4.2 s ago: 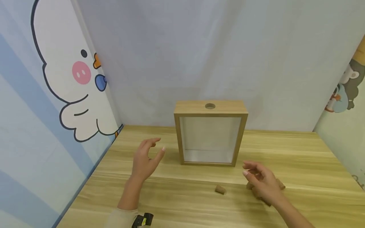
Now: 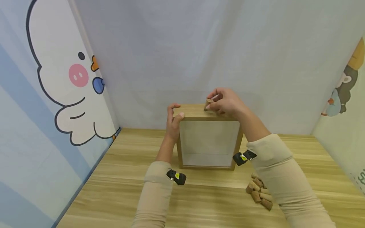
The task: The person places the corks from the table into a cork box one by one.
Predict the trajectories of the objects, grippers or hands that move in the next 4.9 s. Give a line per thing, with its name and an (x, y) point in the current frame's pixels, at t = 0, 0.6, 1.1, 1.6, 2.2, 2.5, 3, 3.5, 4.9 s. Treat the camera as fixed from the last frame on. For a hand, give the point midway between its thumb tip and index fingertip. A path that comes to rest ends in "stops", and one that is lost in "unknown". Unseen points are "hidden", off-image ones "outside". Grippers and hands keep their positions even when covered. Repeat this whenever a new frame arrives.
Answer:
short brown cork: (209, 104) (211, 155) stops
short brown cork: (249, 188) (249, 188) (249, 188) (249, 188) (249, 188) (250, 187) (248, 181) (236, 164) (209, 104)
right hand: (204, 104) (210, 106) (234, 133) (249, 157) (245, 179) (244, 181) (243, 174) (234, 160) (207, 102)

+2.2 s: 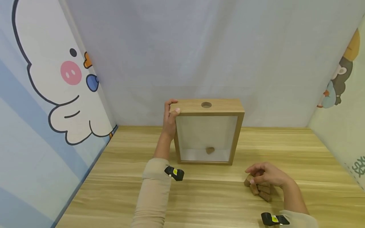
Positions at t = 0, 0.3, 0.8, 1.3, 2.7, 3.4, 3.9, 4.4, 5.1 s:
short brown cork: (248, 181) (247, 181) (246, 175) (234, 158) (205, 98) (210, 155) stops
right hand: (243, 173) (242, 175) (241, 169) (232, 155) (204, 97) (210, 100) (228, 125) (247, 154) (273, 170)

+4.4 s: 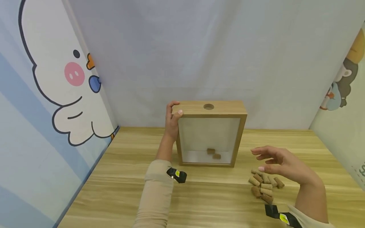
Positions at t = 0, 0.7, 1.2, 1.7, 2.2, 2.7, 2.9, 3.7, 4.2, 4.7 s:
short brown cork: (279, 182) (279, 182) (279, 182) (280, 183) (275, 169) (255, 146) (248, 130) (207, 102) (192, 165) (192, 165)
right hand: (250, 156) (275, 173) (272, 175) (271, 178) (266, 165) (247, 144) (240, 130) (205, 102) (217, 108) (233, 136)

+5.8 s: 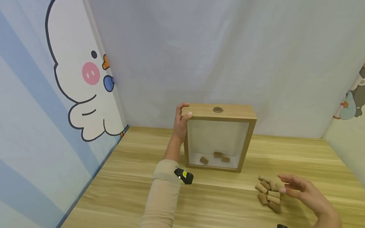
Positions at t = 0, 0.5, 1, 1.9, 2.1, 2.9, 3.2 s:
pale tan cork: (281, 187) (281, 187) (280, 189) (268, 165) (256, 157) (228, 103) (218, 102)
right hand: (273, 177) (273, 181) (271, 183) (259, 160) (249, 154) (222, 103) (213, 101)

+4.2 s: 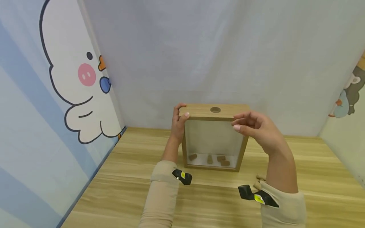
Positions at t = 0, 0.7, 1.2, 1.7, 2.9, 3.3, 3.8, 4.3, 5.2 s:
pale tan cork: hidden (271, 184) (271, 184) (271, 184) (266, 168) (252, 154) (241, 137) (234, 104) (213, 128)
right hand: (229, 123) (251, 150) (267, 168) (267, 177) (258, 163) (246, 151) (236, 137) (227, 107) (213, 103)

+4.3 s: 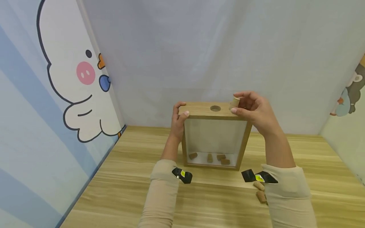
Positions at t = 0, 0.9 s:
pale tan cork: (234, 103) (213, 127)
right hand: (228, 106) (213, 102)

